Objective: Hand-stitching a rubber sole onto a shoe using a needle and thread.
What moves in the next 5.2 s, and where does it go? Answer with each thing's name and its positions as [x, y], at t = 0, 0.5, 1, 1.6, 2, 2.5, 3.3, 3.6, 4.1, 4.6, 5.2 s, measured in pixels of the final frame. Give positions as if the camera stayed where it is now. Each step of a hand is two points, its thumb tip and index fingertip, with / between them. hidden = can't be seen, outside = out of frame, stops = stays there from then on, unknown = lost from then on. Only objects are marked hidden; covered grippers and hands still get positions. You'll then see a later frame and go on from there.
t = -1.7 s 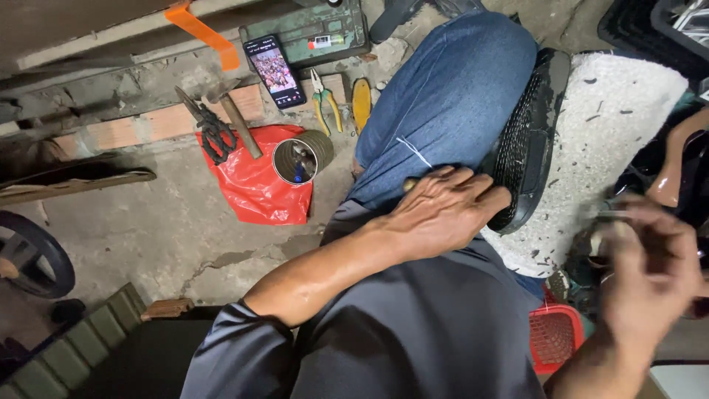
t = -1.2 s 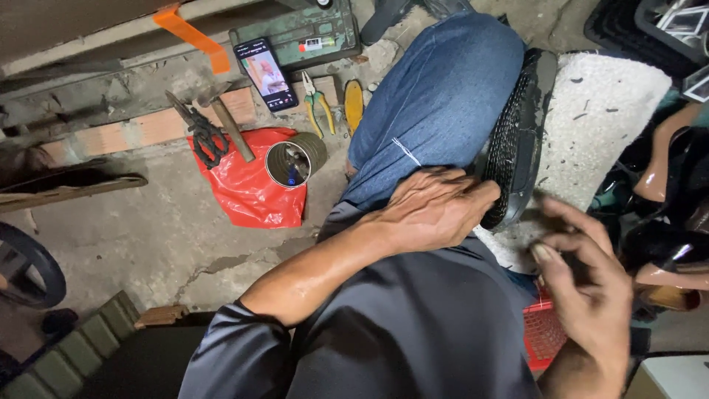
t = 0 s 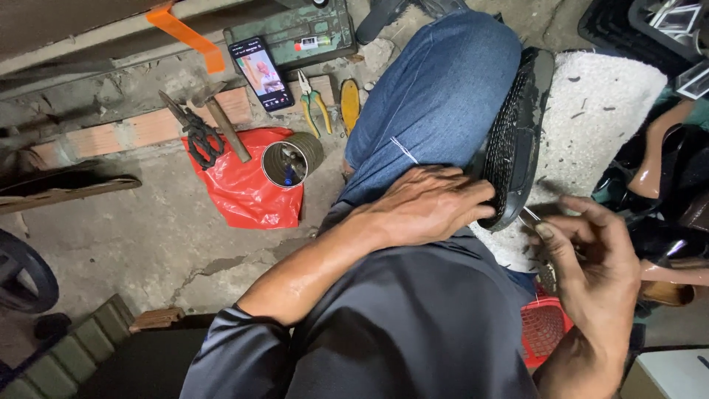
wooden-handled stitching awl: hidden [408, 184] [397, 189] [456, 216] [440, 213] [423, 210] [450, 200] [456, 201] [464, 203] [335, 138] [439, 215]
white stitching thread: [405, 152] [444, 186] [432, 185] [425, 183] [426, 181] [468, 185] [491, 193] [393, 158] [487, 183] [425, 171] [439, 179]
left hand: [489, 214]/[478, 202] [463, 218]/[409, 184] [428, 194]/[410, 185] [458, 225]/[457, 231] [501, 252]/[476, 259] [461, 209]/[455, 204] [480, 191]/[494, 188] [457, 202]/[465, 203] [479, 208]/[485, 204] [346, 138]/[338, 137] [450, 213]/[455, 220]
right hand: [546, 230]/[565, 204] [532, 224]/[547, 208] [564, 260]/[539, 258] [527, 213]/[560, 200] [531, 223]/[538, 246] [527, 221]/[533, 235] [529, 220]/[539, 238] [536, 223]/[537, 233] [546, 221]/[552, 234] [528, 229]/[537, 251] [677, 228]/[652, 258]

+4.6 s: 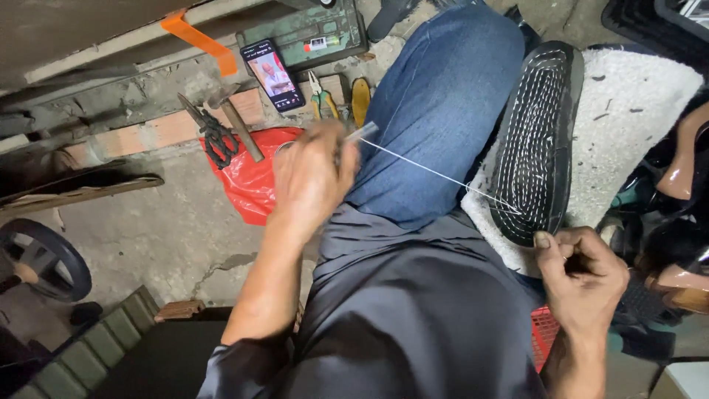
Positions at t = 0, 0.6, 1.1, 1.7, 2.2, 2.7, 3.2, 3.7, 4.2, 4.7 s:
black shoe with white-stitched rubber sole: [536, 142] [534, 139] [529, 138] [549, 141] [541, 140] [542, 139] [554, 141] [559, 141] [557, 143] [550, 142]
wooden-handled stitching awl: [346, 140] [450, 215] [470, 216] [490, 217] [493, 221] [489, 204] [484, 184] [488, 192] [488, 196] [502, 195]
white stitching thread: [434, 173] [452, 181] [415, 172] [429, 177] [446, 169] stops
left hand: [353, 141]/[346, 140] [459, 217]/[463, 224] [478, 213]/[474, 207] [502, 221]/[519, 211] [505, 225]/[517, 222] [507, 229]/[513, 224] [464, 205]/[488, 169] [474, 212]/[502, 179] [473, 215]/[501, 184] [486, 211]/[519, 193]
right hand: [543, 234]/[552, 257] outside/[682, 266] [522, 226]/[534, 207] [699, 252]/[653, 287] [530, 249]/[553, 257] [540, 244]/[558, 270] [585, 244]/[582, 270] [596, 237]/[572, 254] [593, 237]/[579, 267] [585, 240]/[565, 251]

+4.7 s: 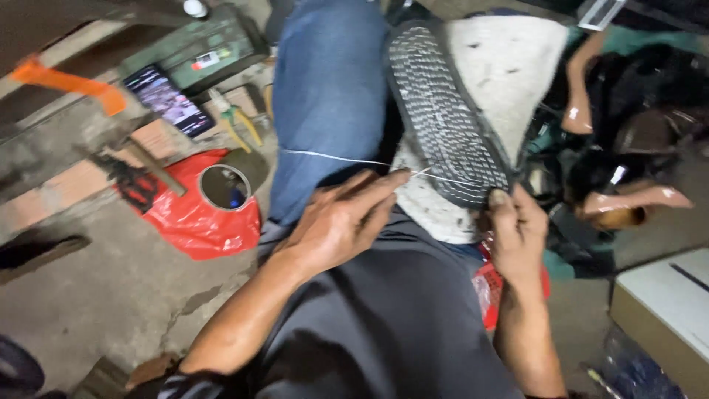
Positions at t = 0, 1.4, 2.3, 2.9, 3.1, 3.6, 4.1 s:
black shoe with white-stitched rubber sole: [445, 114] [443, 115] [432, 116] [407, 125] stops
white stitching thread: [366, 162] [366, 162] [366, 162] [334, 152] stops
left hand: [391, 199]/[415, 175] [421, 220]/[450, 195] [414, 197]/[453, 174] [378, 202]/[395, 192] [386, 198]/[398, 192] [385, 196]/[393, 196] [386, 196]/[396, 189]
right hand: [499, 199]/[485, 213] [489, 205]/[487, 212] [460, 197]/[486, 204] [501, 166]/[523, 148] [445, 196]/[451, 175] [487, 220]/[483, 211] [443, 212]/[448, 177]

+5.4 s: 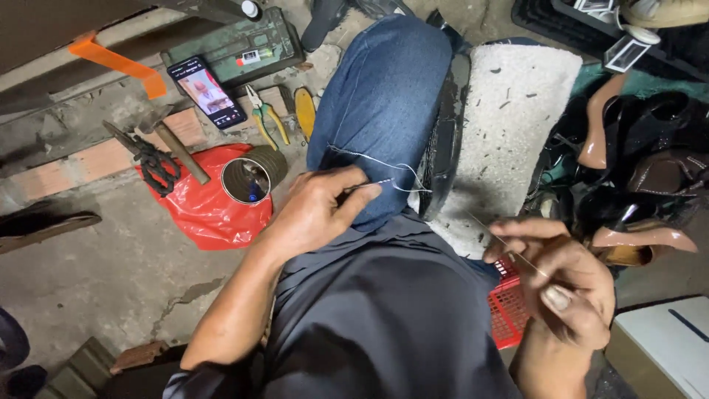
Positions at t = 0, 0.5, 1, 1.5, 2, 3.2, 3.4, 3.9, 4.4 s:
black shoe with white-stitched rubber sole: [445, 135] [452, 136] [474, 135] [478, 133] [479, 133] [477, 144] [473, 156] [482, 151] [488, 151]
wooden-handled stitching awl: [357, 186] [415, 209] [434, 209] [461, 209] [465, 178] [455, 200] [453, 203] [455, 208] [465, 200]
white stitching thread: [399, 167] [382, 160] [403, 166] [397, 163] [457, 182] [430, 169] [390, 151] stops
left hand: [376, 189]/[356, 201] [421, 211]/[427, 207] [450, 206]/[424, 220] [484, 215]/[465, 210] [471, 184]/[480, 185] [385, 173]/[404, 140] [448, 213]/[463, 188] [473, 210]/[490, 198] [488, 200]/[510, 200]
right hand: [547, 291]/[527, 279] [435, 225]/[485, 170] [484, 220]/[492, 222] [498, 217]/[501, 222] [498, 217]/[503, 227] [492, 224]/[510, 243] [492, 232]/[514, 249] [578, 203]/[570, 223] [566, 202]/[582, 188]

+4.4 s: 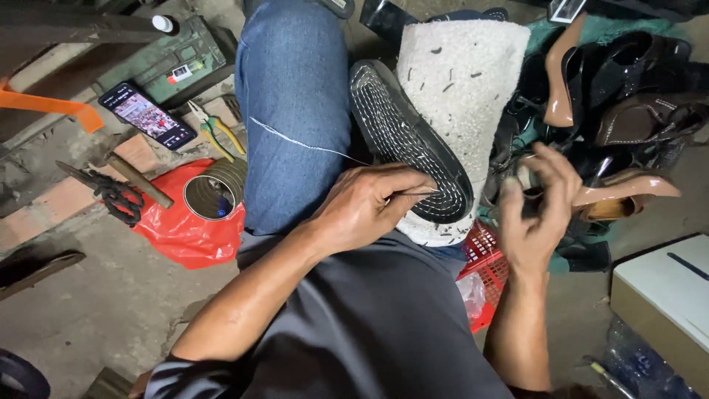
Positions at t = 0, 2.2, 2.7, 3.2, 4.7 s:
black shoe with white-stitched rubber sole: [410, 140] hidden hidden hidden [421, 120]
white stitching thread: [321, 150] hidden hidden [338, 131] [339, 145]
left hand: [420, 190]/[441, 187] [345, 49]/[342, 49] [306, 45]/[316, 22] [275, 122]/[276, 84] [239, 128]/[235, 95]

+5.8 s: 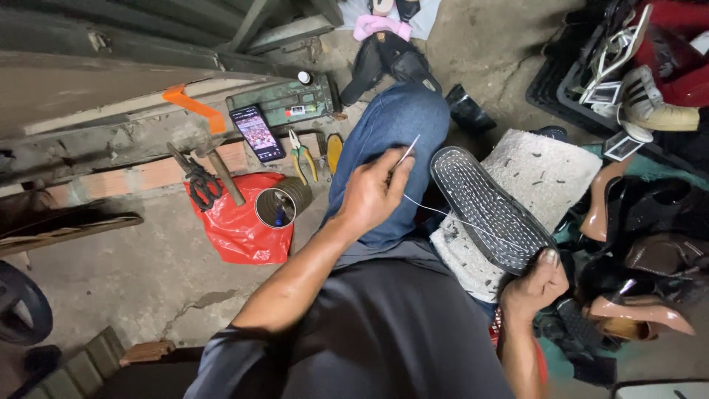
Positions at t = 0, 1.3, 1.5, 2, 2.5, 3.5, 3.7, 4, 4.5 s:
black shoe with white-stitched rubber sole: [492, 211] [477, 214] [475, 214] [470, 212] [480, 215] [489, 213] [489, 214] [490, 214] [496, 207]
white stitching thread: [449, 215] [454, 215] [457, 215] [461, 216] [457, 219] [455, 218] [455, 219] [454, 219] [462, 222]
left hand: [410, 167]/[415, 157] [417, 158]/[424, 155] [417, 157]/[425, 155] [420, 155]/[429, 153] [412, 158]/[416, 155] [413, 162]/[417, 157] [411, 162]/[416, 158] [412, 162]/[416, 158] [416, 172]/[417, 149]
right hand: [551, 253]/[533, 271] [549, 262]/[528, 282] [548, 261]/[526, 282] [547, 264]/[519, 280] [534, 265]/[531, 260] [560, 262]/[532, 269] [560, 262]/[533, 270] [562, 263]/[535, 272] [568, 258]/[541, 261]

